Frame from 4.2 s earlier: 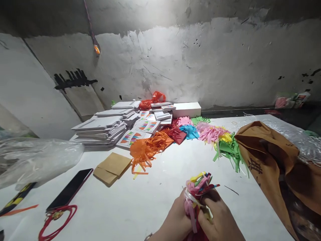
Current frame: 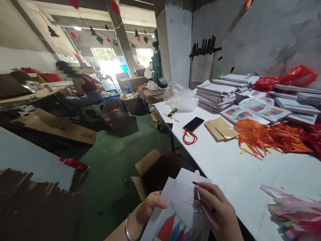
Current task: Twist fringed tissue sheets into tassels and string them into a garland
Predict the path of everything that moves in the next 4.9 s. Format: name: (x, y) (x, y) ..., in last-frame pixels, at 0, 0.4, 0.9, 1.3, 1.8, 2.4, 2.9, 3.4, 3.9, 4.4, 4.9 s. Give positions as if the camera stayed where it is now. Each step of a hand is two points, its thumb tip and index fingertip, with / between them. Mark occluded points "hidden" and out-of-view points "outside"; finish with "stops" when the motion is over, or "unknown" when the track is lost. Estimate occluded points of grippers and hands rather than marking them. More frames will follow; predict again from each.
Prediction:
white printed garland package: (178, 214) (180, 209) (177, 215) (160, 203) (195, 198) (187, 210) (186, 210) (187, 209) (185, 211) (159, 198) (211, 230)
right hand: (199, 201)/(192, 191) (198, 196)/(193, 190) (197, 197)/(192, 199) (199, 195)/(196, 196) (198, 203)/(195, 195) (216, 209)/(211, 198) (217, 204)/(210, 192) (214, 202)/(207, 191) (208, 198)/(202, 197) (204, 208)/(201, 209) (240, 235)/(232, 216)

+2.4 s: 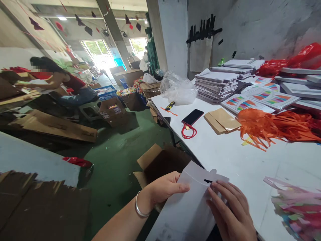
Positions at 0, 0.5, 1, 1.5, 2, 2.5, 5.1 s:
white printed garland package: (187, 209) (185, 209) (187, 207) (185, 209) (157, 197) (211, 233) hidden
left hand: (190, 187)/(195, 194) (186, 186)/(193, 191) (185, 183)/(200, 196) (184, 187)/(196, 193) (153, 168)/(159, 165) (208, 222)/(211, 221) outside
right hand: (217, 206)/(211, 195) (218, 201)/(210, 190) (215, 199)/(207, 188) (208, 195)/(203, 194) (205, 203)/(202, 204) (243, 237)/(234, 219) unknown

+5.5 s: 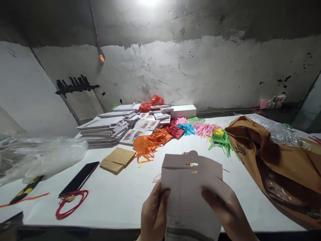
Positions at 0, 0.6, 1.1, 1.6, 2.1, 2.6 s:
white printed garland package: (193, 201) (192, 209) (209, 210) (200, 206) (197, 207) (204, 218)
left hand: (166, 192)/(167, 176) (172, 207)/(172, 192) (195, 224)/(189, 191) (193, 223)/(190, 201) (176, 202)/(175, 193) (194, 227)/(187, 194)
right hand: (205, 189)/(198, 181) (207, 198)/(206, 198) (212, 229)/(209, 237) (206, 206)/(199, 213) (218, 202)/(212, 190) (215, 228)/(216, 234)

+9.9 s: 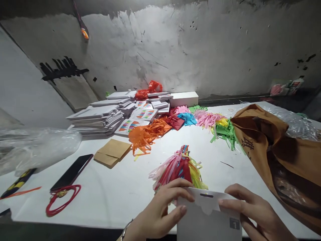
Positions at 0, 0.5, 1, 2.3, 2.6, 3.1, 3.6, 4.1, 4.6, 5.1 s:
white printed garland package: (209, 220) (203, 226) (195, 222) (195, 220) (193, 218) (195, 218) (194, 217) (194, 215) (193, 216) (196, 218)
left hand: (187, 202)/(196, 203) (193, 188)/(194, 172) (194, 178)/(197, 178) (197, 175)/(200, 178) (195, 173)/(200, 176) (198, 176)/(199, 180) (198, 175)/(201, 179) (198, 173)/(198, 177) (199, 174)/(199, 179) (201, 176)/(200, 181)
right hand: (238, 208)/(221, 204) (214, 196)/(204, 187) (213, 192)/(199, 176) (212, 184)/(208, 182) (211, 187)/(203, 175) (213, 180)/(209, 177) (215, 190)/(203, 174) (213, 183)/(204, 173) (214, 184)/(206, 176) (217, 182)/(216, 182)

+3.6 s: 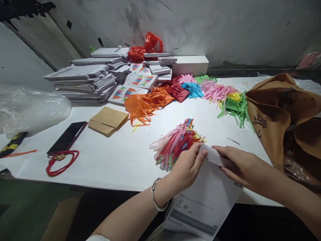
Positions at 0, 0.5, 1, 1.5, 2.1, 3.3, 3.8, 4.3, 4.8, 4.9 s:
white printed garland package: (204, 195) (205, 194) (203, 194) (205, 196) (206, 196) outside (63, 238) (43, 224) (29, 215) (29, 215)
brown kraft paper packet: (110, 118) (110, 118) (110, 118) (110, 118) (110, 118) (110, 118) (109, 120) (115, 134) (143, 170) (145, 170)
left hand: (207, 150)/(208, 154) (207, 149)/(205, 153) (208, 150)/(206, 154) (210, 152)/(208, 156) (209, 152)/(208, 157) (129, 183)/(142, 179) (77, 170)/(90, 182) unknown
right hand: (223, 166)/(211, 150) (223, 160)/(213, 149) (223, 161)/(214, 151) (225, 158)/(224, 158) (223, 169)/(228, 165) unknown

